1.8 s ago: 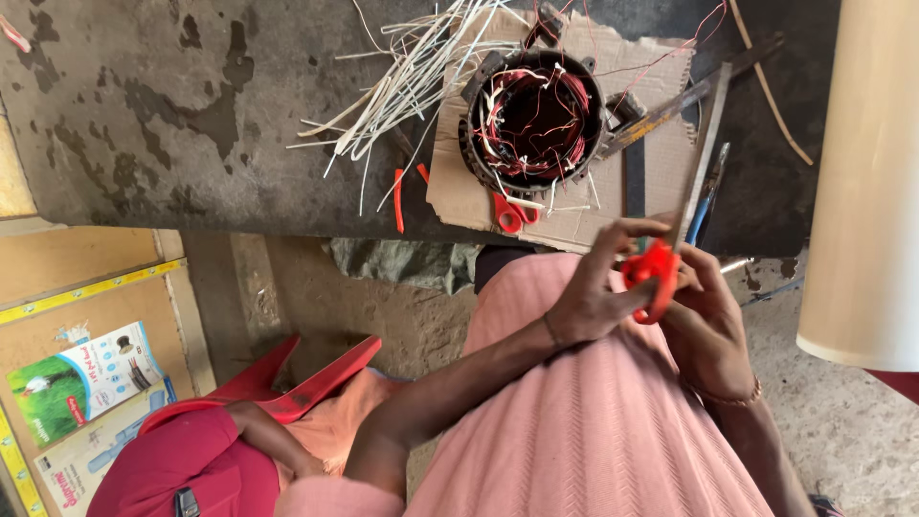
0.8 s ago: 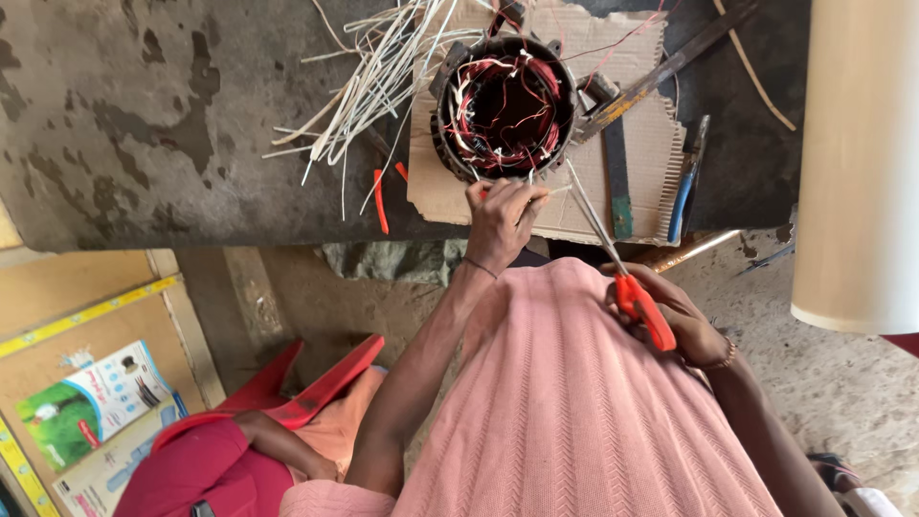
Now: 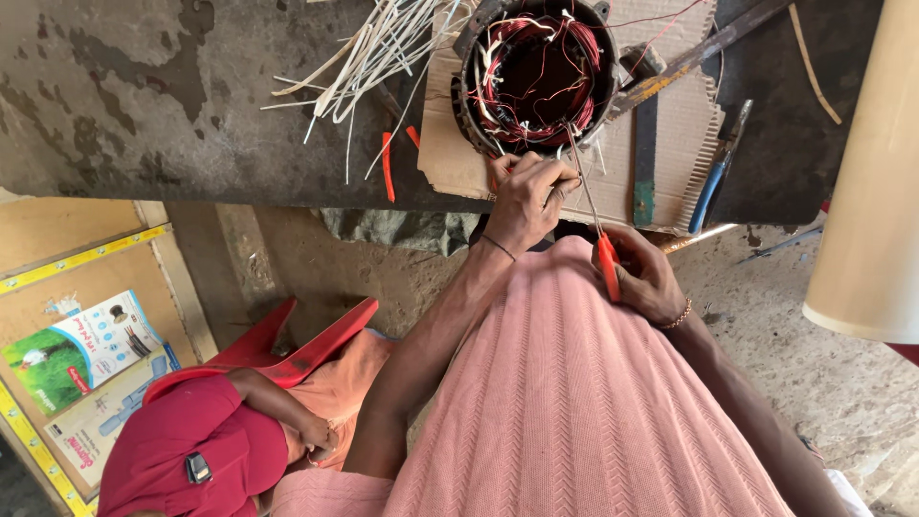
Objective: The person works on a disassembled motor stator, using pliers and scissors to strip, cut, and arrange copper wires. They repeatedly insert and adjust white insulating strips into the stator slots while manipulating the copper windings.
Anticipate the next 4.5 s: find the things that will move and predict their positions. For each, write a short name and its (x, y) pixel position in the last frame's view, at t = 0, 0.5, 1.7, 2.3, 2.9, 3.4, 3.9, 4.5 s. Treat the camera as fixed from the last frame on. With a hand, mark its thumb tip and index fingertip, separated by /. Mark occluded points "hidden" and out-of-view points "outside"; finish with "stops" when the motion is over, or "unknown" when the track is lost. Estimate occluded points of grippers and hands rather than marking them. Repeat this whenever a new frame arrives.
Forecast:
large red-handled scissors: (599, 228) (692, 176) (694, 142) stops
short white insulating sleeve: (572, 180) (549, 181) (539, 160) (532, 159) (532, 160) (539, 164) (541, 170) (546, 167)
left hand: (575, 184)/(570, 185) (553, 191)/(550, 175) (533, 162)/(532, 153) (523, 173)/(521, 155) (523, 173)/(523, 160) (527, 171)/(529, 157) (530, 174)/(532, 159) (535, 174)/(540, 155)
right hand: (605, 266)/(597, 230) (681, 202)/(701, 175) (545, 166)/(575, 147) (551, 175)/(544, 150) (543, 177)/(539, 166) (556, 174)/(558, 162) stops

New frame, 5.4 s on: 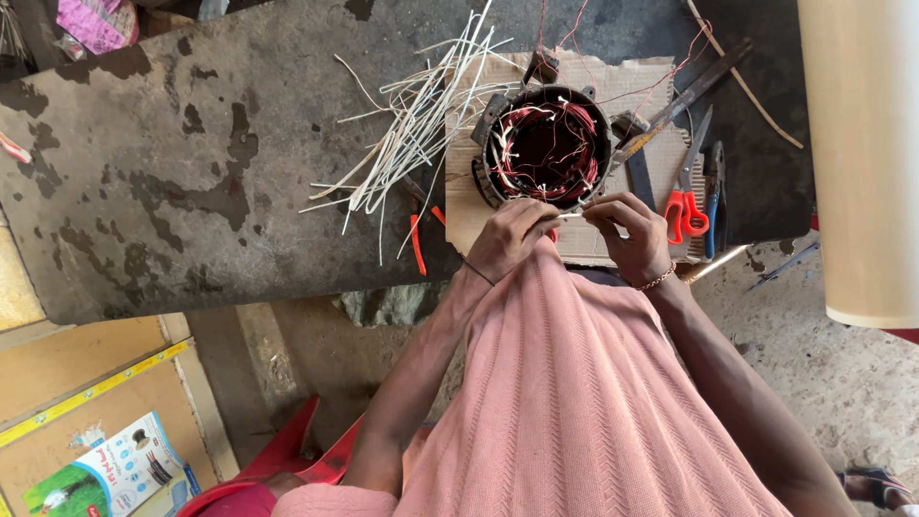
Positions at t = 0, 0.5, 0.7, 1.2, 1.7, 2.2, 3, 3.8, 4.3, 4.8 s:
short white insulating sleeve: (570, 215) (556, 216) (540, 216) (506, 193) (529, 213) (536, 207) (523, 201) (519, 198) (534, 204) (535, 199)
left hand: (556, 225)/(553, 214) (526, 220)/(522, 205) (512, 211)/(510, 201) (503, 188)/(501, 184) (507, 186)/(503, 182) (507, 182)/(498, 182) (507, 180)/(497, 180) (503, 180)/(495, 167) (515, 190)/(494, 163) (531, 197)/(493, 163)
right hand: (591, 218)/(589, 210) (588, 220)/(586, 211) (572, 230)/(570, 214) (515, 212)/(510, 198) (599, 205)/(598, 190) (575, 228)/(567, 217) (544, 218)/(535, 203) (547, 215)/(530, 201) (614, 201)/(613, 186) (579, 207)/(578, 198)

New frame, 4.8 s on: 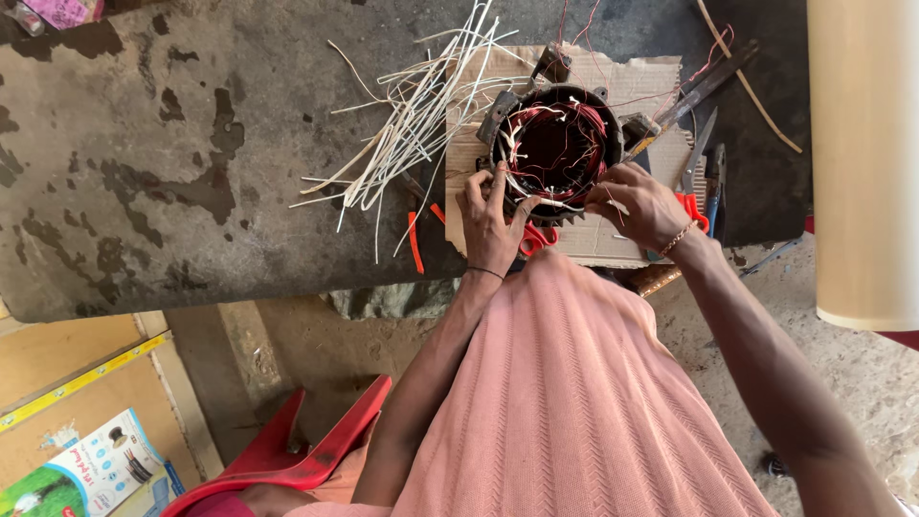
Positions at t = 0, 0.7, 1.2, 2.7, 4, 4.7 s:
left hand: (539, 199)/(500, 163) (538, 197)/(499, 162) (517, 199)/(502, 176) (529, 201)/(506, 164) (525, 207)/(495, 164) (527, 213)/(508, 171)
right hand: (588, 211)/(587, 202) (600, 193)/(594, 187) (596, 214)/(569, 203) (602, 188)/(594, 180) (588, 187)/(622, 174) (605, 190)/(617, 178)

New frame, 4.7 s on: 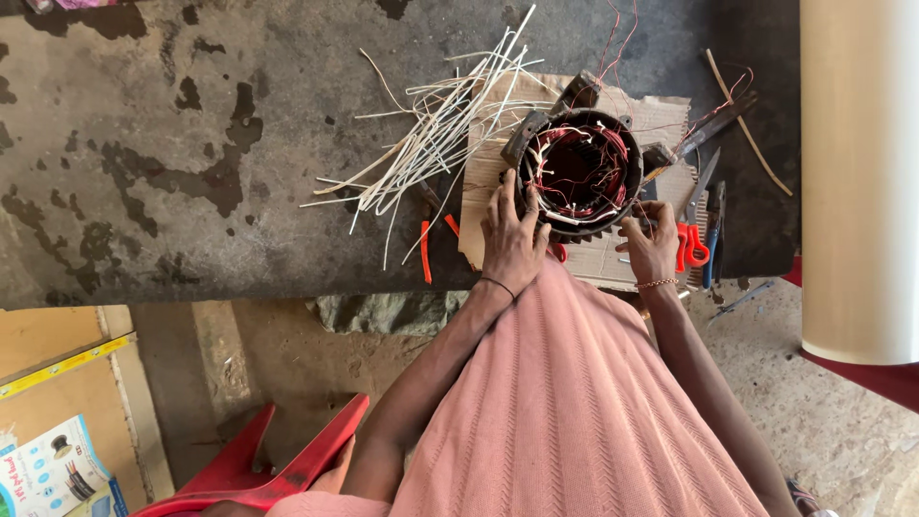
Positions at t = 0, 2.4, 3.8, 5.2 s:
blue-handled pliers: (714, 233) (714, 233) (777, 247) (613, 277)
left hand: (546, 228)/(532, 186) (469, 176)/(472, 178) (596, 271)/(587, 273) (597, 270)/(585, 265)
right hand: (623, 211)/(635, 201) (662, 272)/(657, 261) (776, 218)/(761, 225) (638, 318)/(629, 305)

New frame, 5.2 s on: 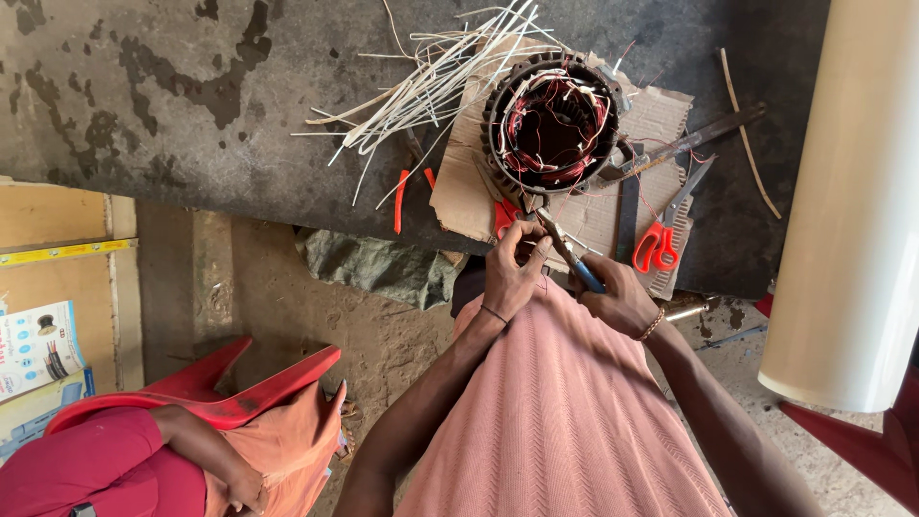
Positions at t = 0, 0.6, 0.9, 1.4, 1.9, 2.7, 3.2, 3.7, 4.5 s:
blue-handled pliers: (570, 254) (568, 256) (569, 256) (573, 261) (577, 261) (576, 282) (529, 247) (515, 215) (521, 224)
left hand: (549, 239)/(541, 234) (549, 237)/(540, 233) (544, 234)/(538, 231) (544, 229)/(539, 226) (547, 230)/(544, 227) (515, 238)/(511, 239) (477, 227)/(471, 230) (473, 226)/(466, 226) (474, 198)/(473, 198)
right hand: (585, 299)/(579, 285) (581, 291)/(574, 282) (581, 300)/(559, 281) (587, 310)/(577, 291) (599, 318)/(594, 298) (609, 320)/(578, 303) (546, 296)/(519, 270) (531, 264)/(505, 242) (532, 272)/(530, 259)

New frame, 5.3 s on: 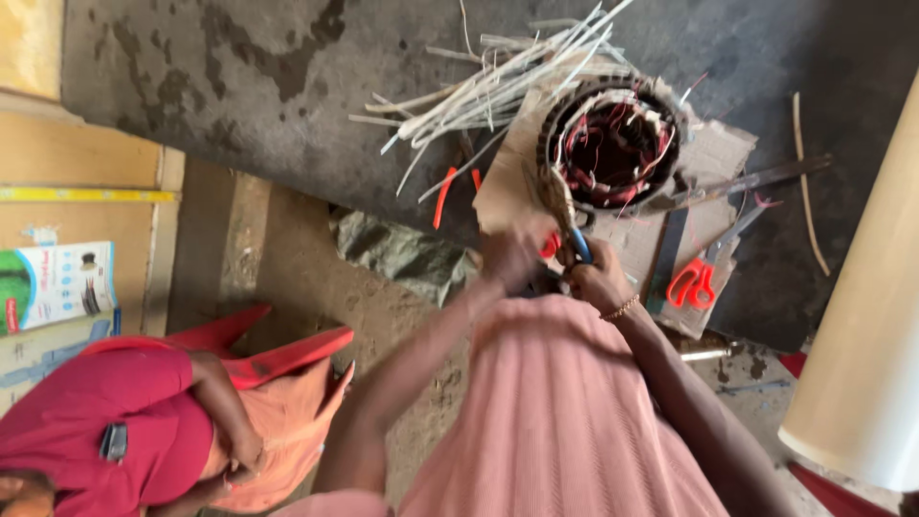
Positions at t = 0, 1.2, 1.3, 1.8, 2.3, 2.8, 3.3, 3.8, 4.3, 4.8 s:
blue-handled pliers: (572, 223) (619, 308) (667, 287) (654, 277) (613, 287) (587, 279) (568, 258) stops
left hand: (533, 215)/(544, 216) (514, 173)/(509, 155) (542, 199)/(540, 182) (548, 204)/(544, 200) (582, 192)/(583, 183) (584, 202)/(588, 196) stops
right hand: (575, 276)/(572, 268) (630, 320)/(626, 299) (666, 309)/(658, 288) (652, 314)/(639, 296) (619, 339)/(595, 305) (570, 327)/(566, 288) (536, 292)/(547, 266) (544, 295)/(544, 283) (532, 291)/(541, 264) (543, 291)/(540, 278)

